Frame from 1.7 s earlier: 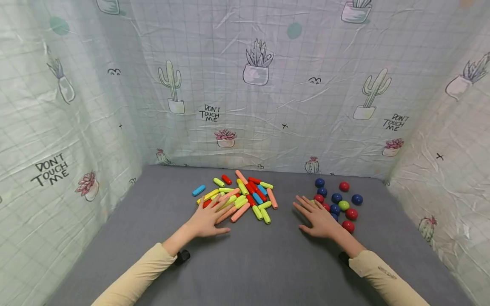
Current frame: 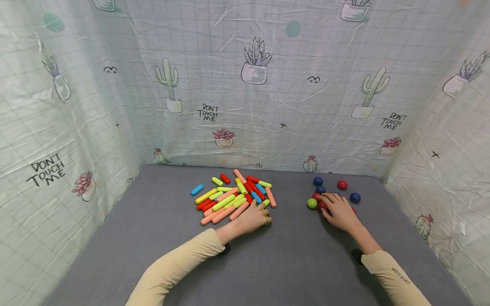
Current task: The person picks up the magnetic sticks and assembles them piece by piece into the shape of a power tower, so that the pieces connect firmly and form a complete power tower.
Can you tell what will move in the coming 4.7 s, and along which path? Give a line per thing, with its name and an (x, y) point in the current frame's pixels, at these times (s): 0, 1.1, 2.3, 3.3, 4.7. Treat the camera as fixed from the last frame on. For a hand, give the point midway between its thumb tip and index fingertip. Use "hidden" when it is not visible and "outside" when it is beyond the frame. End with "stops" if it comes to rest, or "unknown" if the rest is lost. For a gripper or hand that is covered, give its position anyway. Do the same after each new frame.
lime green ball: (312, 203) (312, 203) (275, 225) (266, 225) (257, 235)
short lime green stick: (266, 216) (268, 228) (260, 230) (261, 241) (270, 239)
short lime green stick: (264, 204) (264, 204) (264, 204) (265, 211) (264, 224)
red ball: (317, 197) (317, 197) (317, 197) (317, 197) (306, 200)
left hand: (267, 223) (267, 231) (256, 231) (266, 233) (256, 237)
right hand: (318, 203) (311, 203) (273, 227) (263, 212) (303, 199)

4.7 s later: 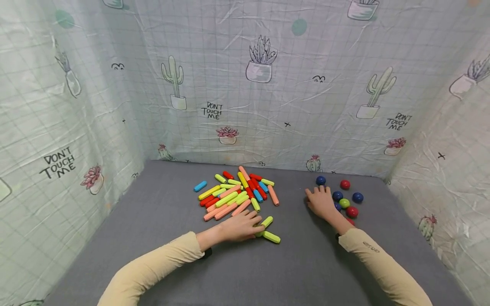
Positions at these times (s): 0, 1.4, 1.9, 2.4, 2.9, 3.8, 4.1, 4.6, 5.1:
short lime green stick: (266, 223) (265, 225) (262, 227) (263, 229) (262, 229) (261, 231) (261, 231) hidden hidden
short lime green stick: (256, 204) (257, 203) (276, 212) (273, 218) stops
red ball: (309, 199) (269, 216) (263, 214) (262, 214) (259, 213) hidden hidden (258, 214) (259, 210)
red ball: (324, 207) (324, 207) (324, 207) (324, 207) (324, 207) (285, 218) (284, 218) (284, 221) (284, 226)
left hand: (258, 235) (261, 245) (262, 246) (265, 246) (265, 247) (270, 221) (274, 218) (271, 237) (270, 229)
right hand: (305, 198) (255, 203) (273, 215) (275, 220) (325, 201) (283, 221) (281, 220) (281, 224) (281, 229)

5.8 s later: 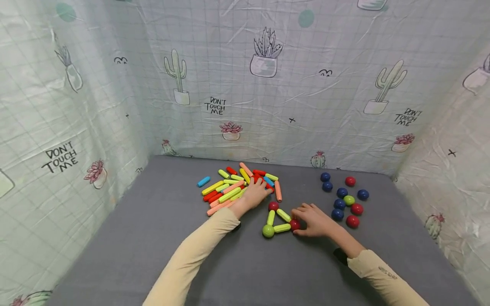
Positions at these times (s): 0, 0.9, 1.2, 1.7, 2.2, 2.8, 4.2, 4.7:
short light blue stick: hidden (267, 195) (274, 193) (274, 218) (270, 222) stops
short light blue stick: (269, 181) (269, 181) (269, 181) (269, 181) (269, 181) (267, 181) (279, 201) (279, 201)
left hand: (267, 194) (266, 196) (276, 198) (275, 223) (270, 229) stops
right hand: (292, 228) (294, 230) (295, 230) (294, 230) (283, 191) (270, 184) (280, 188) (271, 175)

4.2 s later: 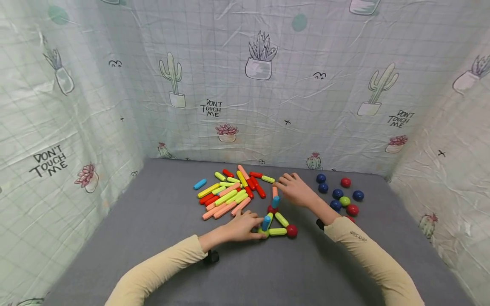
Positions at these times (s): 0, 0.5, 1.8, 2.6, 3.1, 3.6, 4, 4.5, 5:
short lime green stick: (268, 179) (267, 179) (292, 225) stops
dark blue ball: (334, 216) (334, 216) (334, 216) (333, 217) (273, 217) (269, 217) stops
dark blue ball: (335, 206) (335, 206) (335, 206) (335, 206) (335, 206) (335, 206) (335, 206) (277, 195) (277, 195)
dark blue ball: (338, 194) (338, 194) (338, 194) (338, 194) (338, 194) (338, 194) (338, 194) (338, 194) (321, 194)
right hand: (276, 190) (267, 177) (287, 226) (327, 218) (271, 220) (304, 198) (330, 203) (275, 197) (330, 190)

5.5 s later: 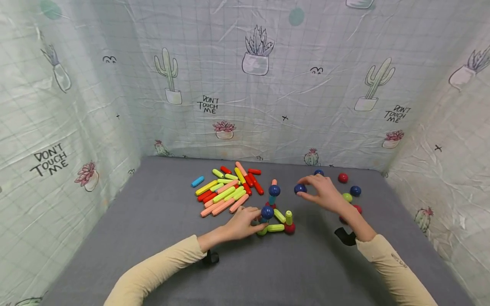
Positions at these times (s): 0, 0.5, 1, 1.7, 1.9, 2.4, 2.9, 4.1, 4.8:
short lime green stick: (279, 216) (279, 216) (279, 216) (279, 216) (279, 216) (279, 216) (280, 214) (271, 228) (271, 229)
red ball: (270, 205) (270, 205) (270, 205) hidden hidden hidden (271, 207) (284, 226) (284, 226)
red ball: (289, 228) (289, 228) (289, 228) (289, 228) (289, 228) (289, 228) (291, 229) (258, 233) (257, 233)
short light blue stick: (272, 200) (272, 200) (272, 200) (272, 200) (272, 200) (272, 200) (272, 200) (285, 213) (285, 212)
dark blue ball: (267, 212) (267, 212) (267, 212) hidden hidden hidden (264, 210) (267, 191) (269, 191)
dark blue ball: (274, 190) (274, 190) (274, 190) (274, 190) (274, 190) (274, 190) (274, 190) (287, 200) (287, 200)
dark blue ball: (300, 189) (292, 207) (293, 207) (296, 206) (296, 207) (296, 207) (295, 208) (263, 217) (259, 217)
long peach stick: (240, 202) (240, 202) (242, 202) (282, 216) (281, 218) (279, 219) (278, 219) (265, 204) (265, 204)
long peach stick: (274, 183) (274, 183) (274, 183) (274, 183) (274, 183) (274, 183) (274, 183) (274, 183) (279, 199)
left hand: (263, 226) (261, 226) (236, 204) (280, 217) (279, 219) (275, 216) (257, 225) (265, 217) (261, 219)
right hand: (298, 190) (289, 210) (290, 210) (292, 209) (293, 209) (293, 210) (295, 227) (285, 193) (280, 196)

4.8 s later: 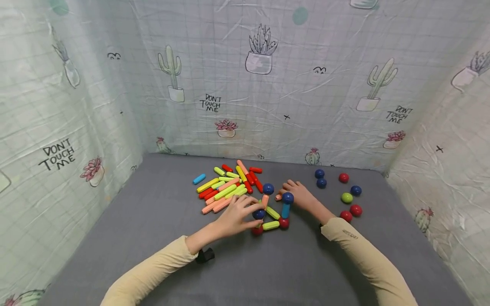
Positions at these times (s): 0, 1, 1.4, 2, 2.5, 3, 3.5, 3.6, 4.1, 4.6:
short lime green stick: hidden hidden hidden hidden (261, 221) (270, 210) (270, 209) (270, 209) (270, 209) hidden
short lime green stick: (273, 213) (273, 213) (274, 213) (275, 214) (277, 214) (279, 223) stops
short lime green stick: (271, 225) (271, 225) (271, 225) (271, 225) (272, 225) (261, 219) stops
red ball: (284, 224) (284, 224) (285, 224) (285, 225) (286, 226) (269, 234) stops
red ball: (257, 230) (257, 230) (257, 230) (257, 230) (258, 228) (257, 208) (255, 209) (255, 209) (255, 209) hidden
short light blue stick: (286, 211) hidden hidden hidden (288, 216) (272, 227) stops
short lime green stick: hidden hidden hidden hidden (259, 222) (257, 202) (256, 202) (256, 202) (256, 202) hidden
dark blue ball: (268, 189) (268, 189) (268, 189) (268, 189) (273, 189) (288, 198) stops
dark blue ball: (288, 198) hidden hidden hidden (292, 205) (276, 216) stops
dark blue ball: (260, 214) (262, 213) (262, 213) (262, 215) (261, 212) (258, 193) stops
long peach stick: (279, 196) (276, 213) (275, 215) (275, 218) (277, 218) (265, 212) stops
long peach stick: (228, 184) (228, 184) (228, 184) (228, 184) (228, 184) (228, 184) (231, 182) (231, 182) (234, 171) (278, 200)
left hand: (262, 216) (265, 215) (266, 215) (264, 216) (256, 229) (251, 206) (224, 188) (223, 188) (229, 174) (276, 203)
right hand: (281, 195) (274, 218) (272, 220) (270, 220) (286, 209) (276, 220) (289, 201) stops

